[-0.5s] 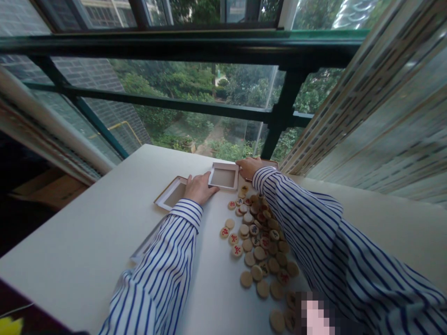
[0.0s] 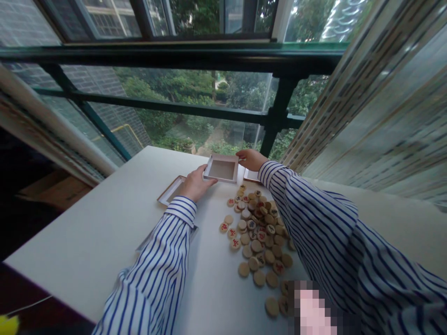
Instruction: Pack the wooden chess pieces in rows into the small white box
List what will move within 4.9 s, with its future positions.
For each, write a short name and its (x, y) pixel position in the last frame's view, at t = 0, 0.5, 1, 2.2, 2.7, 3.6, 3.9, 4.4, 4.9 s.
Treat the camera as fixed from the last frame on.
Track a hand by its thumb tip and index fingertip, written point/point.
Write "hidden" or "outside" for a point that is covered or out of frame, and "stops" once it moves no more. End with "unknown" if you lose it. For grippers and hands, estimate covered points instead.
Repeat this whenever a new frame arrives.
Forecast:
small white box: (221, 168) (224, 162) (234, 164) (279, 182) (302, 197) (332, 230) (337, 241) (340, 248) (334, 252)
left hand: (216, 179)/(211, 165) (219, 174)/(213, 160) (213, 165)/(216, 164) (258, 190)/(255, 182) (284, 205)/(278, 193) (312, 240)/(299, 214) (317, 250)/(304, 226) (323, 261)/(308, 233) (318, 267)/(313, 243)
right hand: (240, 162)/(234, 157) (244, 155)/(240, 147) (258, 154)/(254, 147) (319, 185)/(313, 167) (347, 212)/(337, 186) (385, 253)/(367, 222) (389, 258)/(370, 232) (391, 268)/(368, 247) (373, 268)/(358, 252)

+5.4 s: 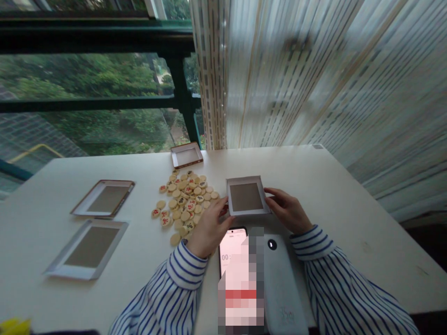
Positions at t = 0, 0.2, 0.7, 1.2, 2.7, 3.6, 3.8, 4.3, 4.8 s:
left hand: (233, 217)/(233, 196) (234, 216)/(236, 199) (232, 215)/(236, 204) (232, 213)/(236, 204) (192, 220)/(193, 206) (202, 258)/(202, 241) (202, 258)/(202, 247) (196, 256)/(199, 246) (194, 256)/(197, 243)
right hand: (265, 199)/(262, 190) (264, 203)/(261, 190) (262, 216)/(257, 193) (262, 213)/(257, 194) (264, 203)/(263, 189) (220, 237)/(212, 231) (215, 243)/(207, 239) (216, 252)/(213, 249) (213, 254)/(214, 250)

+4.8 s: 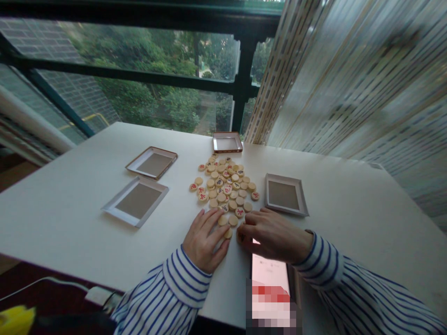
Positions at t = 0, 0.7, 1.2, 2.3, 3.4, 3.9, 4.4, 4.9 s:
round wooden chess piece with black character: (241, 238) (244, 227) (258, 208) (292, 177) (288, 177) stops
left hand: (225, 238)/(229, 227) (222, 226)/(226, 213) (241, 189)/(239, 179) (294, 175)/(294, 179) (288, 175)/(285, 175) (288, 178)/(285, 174) (284, 175)/(281, 172) (285, 176)/(284, 173)
right hand: (246, 242)/(245, 239) (247, 232)/(247, 229) (258, 215)/(258, 208) (291, 182)/(293, 178) (291, 183)/(291, 175) (289, 184)/(292, 178) (290, 185)/(291, 177) (289, 186)/(286, 176)

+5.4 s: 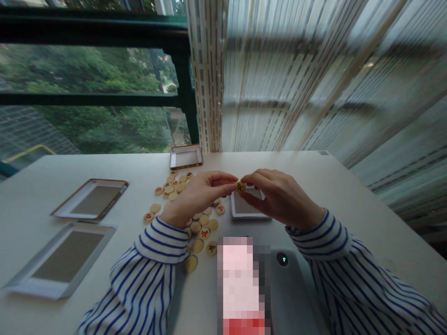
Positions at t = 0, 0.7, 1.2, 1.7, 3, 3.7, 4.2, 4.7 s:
round wooden chess piece with black character: (241, 187) (243, 188) (245, 189) (263, 189) (266, 204) (265, 207) stops
left hand: (239, 186)/(239, 182) (241, 188)/(240, 185) (242, 187)/(242, 184) (240, 206)/(243, 196) (238, 217)/(241, 201) stops
right hand: (243, 194)/(243, 186) (245, 195)/(241, 187) (249, 196)/(245, 189) (266, 193)/(262, 189) (270, 209)/(266, 211) (265, 213)/(264, 212) (265, 213)/(264, 212) (269, 211)/(262, 211)

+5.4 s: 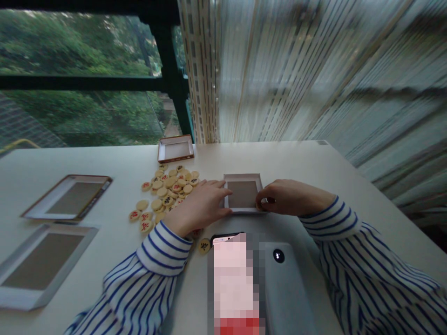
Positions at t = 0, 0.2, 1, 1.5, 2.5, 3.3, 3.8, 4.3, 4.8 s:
left hand: (232, 211)/(234, 195) (232, 211)/(234, 195) (231, 211)/(233, 196) (231, 211)/(233, 196) (231, 211)/(233, 195) (232, 211)/(234, 196) (232, 211)/(234, 196) (232, 211)/(233, 195) (229, 203)/(229, 186)
right hand: (267, 205)/(260, 210) (267, 205)/(261, 210) (266, 206)/(259, 209) (265, 203)/(263, 205) (268, 203)/(260, 209) (266, 203)/(263, 206) (266, 202)/(262, 205) (266, 201)/(262, 205) (266, 195)/(262, 197)

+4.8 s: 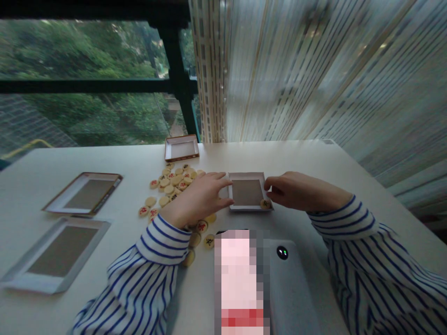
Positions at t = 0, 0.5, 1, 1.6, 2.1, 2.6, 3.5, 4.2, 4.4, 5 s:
round wooden chess piece with black character: (210, 242) (210, 242) (210, 242) (210, 242) (209, 241) (209, 242) (209, 224) (220, 208) (230, 202) (251, 184)
left hand: (234, 201)/(234, 185) (224, 184)/(226, 169) (208, 209)/(211, 201) (206, 245)/(210, 230) (209, 248)/(214, 231) (208, 246)/(212, 237) (209, 229)/(211, 219) (222, 214)/(223, 202) (232, 206)/(231, 195) (254, 190)/(250, 180)
right hand: (271, 193)/(267, 196) (270, 179)/(267, 180) (264, 194)/(261, 194) (237, 222)/(233, 223) (238, 226)/(234, 227) (238, 225)/(233, 226) (245, 217)/(241, 220) (255, 204)/(251, 207) (257, 200)/(253, 203) (263, 182)/(258, 184)

